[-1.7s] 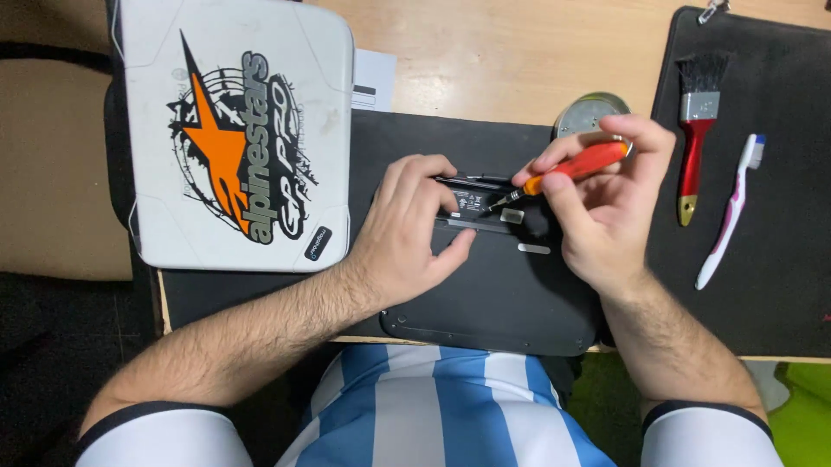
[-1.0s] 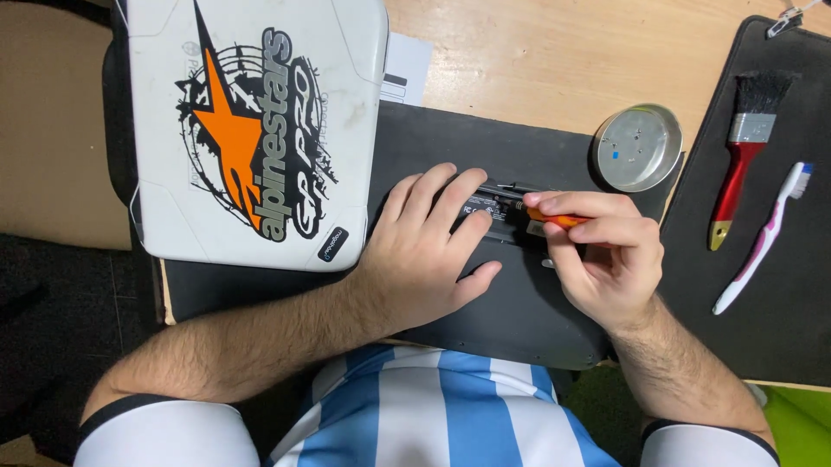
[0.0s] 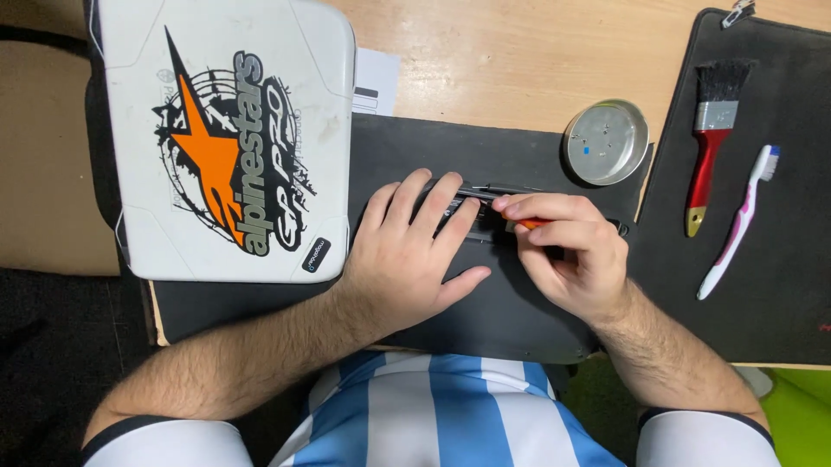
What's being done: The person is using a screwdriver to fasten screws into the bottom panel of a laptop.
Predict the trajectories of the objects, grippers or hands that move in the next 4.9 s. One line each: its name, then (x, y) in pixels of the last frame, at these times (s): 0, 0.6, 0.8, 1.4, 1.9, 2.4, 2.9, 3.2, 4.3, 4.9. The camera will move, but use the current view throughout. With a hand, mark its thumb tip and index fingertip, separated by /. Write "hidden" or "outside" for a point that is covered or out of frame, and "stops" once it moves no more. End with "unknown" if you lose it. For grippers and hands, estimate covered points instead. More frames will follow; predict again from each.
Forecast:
red and orange screwdriver: (531, 223) (531, 243) (531, 227) (516, 219) (517, 220) (499, 218) stops
left hand: (486, 264)/(468, 203) (492, 271)/(470, 202) (491, 268)/(468, 204) (489, 269)/(466, 203) (491, 270)/(465, 204) (491, 267)/(460, 205) (487, 263)/(457, 218) stops
right hand: (519, 229)/(535, 237) (518, 250)/(545, 257) (529, 233)/(551, 230) (517, 227)/(532, 225) (501, 228)/(541, 235) (498, 216)/(512, 235) (495, 216)/(507, 236) (495, 211)/(519, 230) (493, 218)/(523, 236) (499, 213)/(516, 234)

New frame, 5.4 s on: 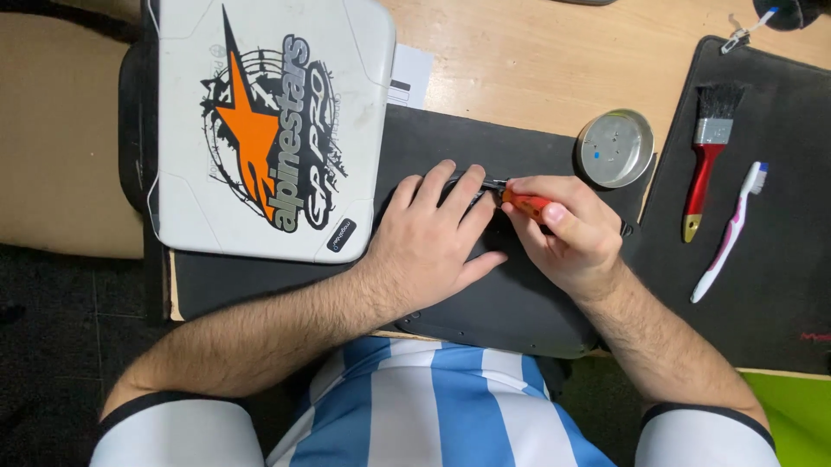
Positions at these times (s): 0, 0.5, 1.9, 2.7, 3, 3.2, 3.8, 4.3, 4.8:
red and orange screwdriver: (527, 205) (722, 151) (723, 128) (704, 125) (709, 128) (695, 149) (626, 191) (616, 200) (638, 206)
left hand: (501, 254)/(484, 196) (510, 250)/(496, 196) (527, 235)/(487, 246) (526, 233)/(489, 245) (526, 235)/(488, 246) (528, 233)/(501, 242) (544, 223)/(533, 210) (537, 217)/(529, 216) (542, 230)/(526, 222)
right hand: (510, 201)/(548, 206) (697, 152)/(801, 133) (693, 133)/(776, 111) (681, 131)/(758, 113) (687, 135)/(771, 113) (680, 160)/(740, 124) (604, 200)/(671, 173) (594, 210)/(663, 186) (613, 210)/(699, 199)

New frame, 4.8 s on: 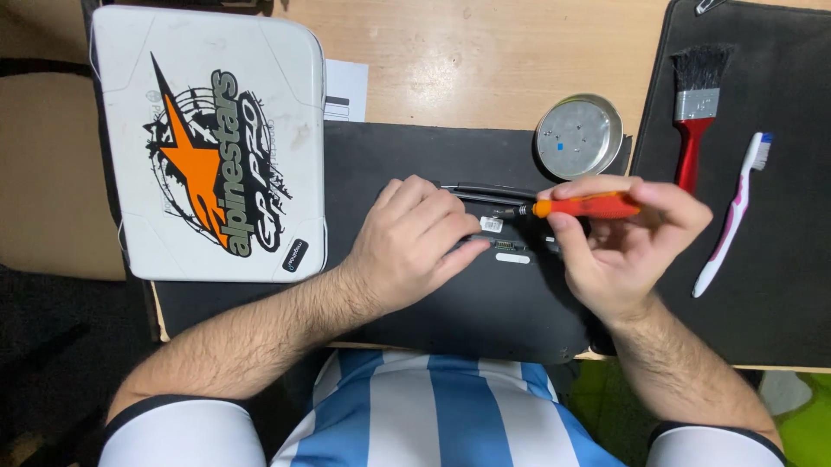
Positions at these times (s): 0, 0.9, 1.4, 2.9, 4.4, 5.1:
red and orange screwdriver: (578, 206) (536, 224) (531, 223) (521, 227) (522, 218) (530, 224)
left hand: (490, 236)/(471, 229) (496, 257)/(480, 217) (496, 258)/(485, 213) (502, 265)/(485, 207) (501, 268)/(485, 212) (500, 273)/(486, 213)
right hand: (558, 211)/(635, 196) (529, 227)/(556, 238) (527, 225)/(553, 237) (503, 222)/(528, 239) (518, 219)/(538, 228) (517, 223)/(549, 228)

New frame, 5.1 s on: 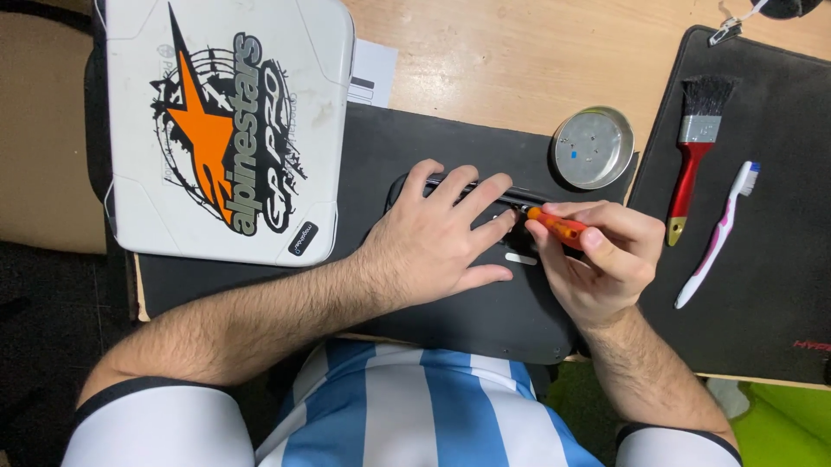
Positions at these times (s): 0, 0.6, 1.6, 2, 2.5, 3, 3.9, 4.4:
red and orange screwdriver: (556, 226) (533, 222) (530, 213) (532, 209) (661, 222) (665, 183) (658, 183) (682, 189)
left hand: (511, 273)/(505, 212) (506, 269)/(497, 213) (504, 263)/(492, 211) (504, 265)/(495, 211) (508, 266)/(501, 205) (506, 270)/(500, 210) (523, 294)/(475, 288) (546, 296)/(505, 291)
right hand: (537, 225)/(583, 230) (545, 220)/(561, 236) (518, 214)/(561, 242) (533, 209)/(573, 232) (644, 207)/(651, 212) (657, 167)/(665, 169) (649, 168)/(659, 169) (674, 175)/(682, 174)

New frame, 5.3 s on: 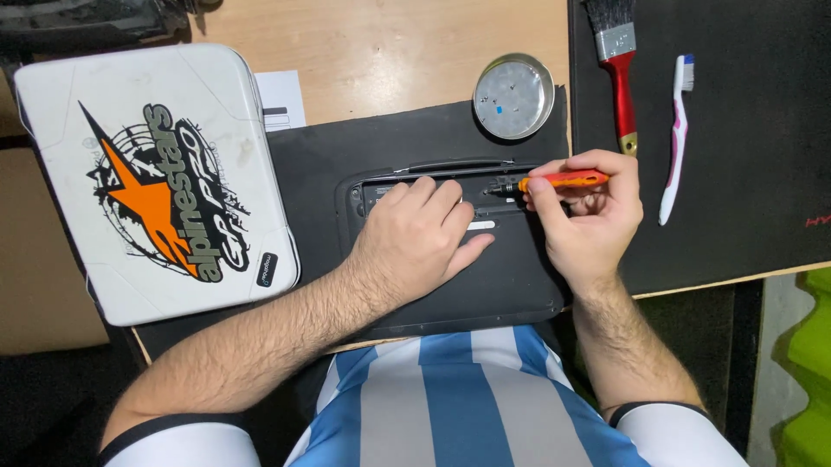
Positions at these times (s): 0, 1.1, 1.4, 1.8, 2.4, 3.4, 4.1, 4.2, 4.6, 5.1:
red and orange screwdriver: (556, 182) (559, 183) (550, 189) (543, 192) (499, 196) hidden hidden hidden hidden hidden
left hand: (488, 239)/(459, 217) (500, 241)/(483, 196) (498, 243)/(479, 200) (496, 243)/(477, 202) (493, 243)/(465, 220) stops
right hand: (537, 176)/(576, 160) (540, 173)/(578, 161) (534, 181)/(569, 171) (523, 188)/(550, 181) (507, 196)/(537, 203) (543, 182)/(526, 199) (545, 185)/(535, 213) (491, 198)/(533, 208) (514, 193)/(523, 200) (541, 191)/(529, 201)

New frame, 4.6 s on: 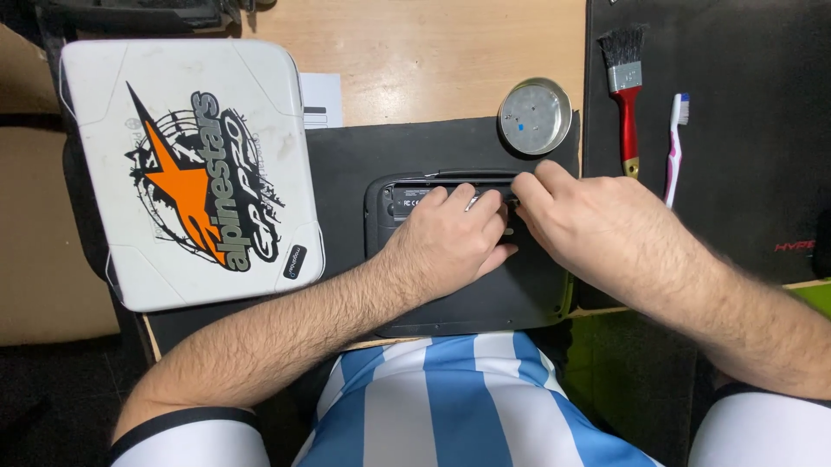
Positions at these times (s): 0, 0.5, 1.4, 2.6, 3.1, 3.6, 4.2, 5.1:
red and orange screwdriver: hidden hidden (602, 162) (596, 116) (534, 146) (481, 176) stops
left hand: (513, 247)/(491, 222) (511, 246)/(489, 227) (514, 248)/(502, 207) (548, 254)/(508, 267) (456, 249)/(415, 262) (437, 243)/(415, 227) (443, 248)/(414, 216) (458, 258)/(415, 204)
right hand: (538, 203)/(548, 209) (560, 203)/(550, 212) (567, 174)/(585, 155) (582, 101)/(618, 94) (514, 144)/(546, 113) (459, 180)/(472, 175) (454, 177)/(465, 173) (460, 171)/(473, 168)

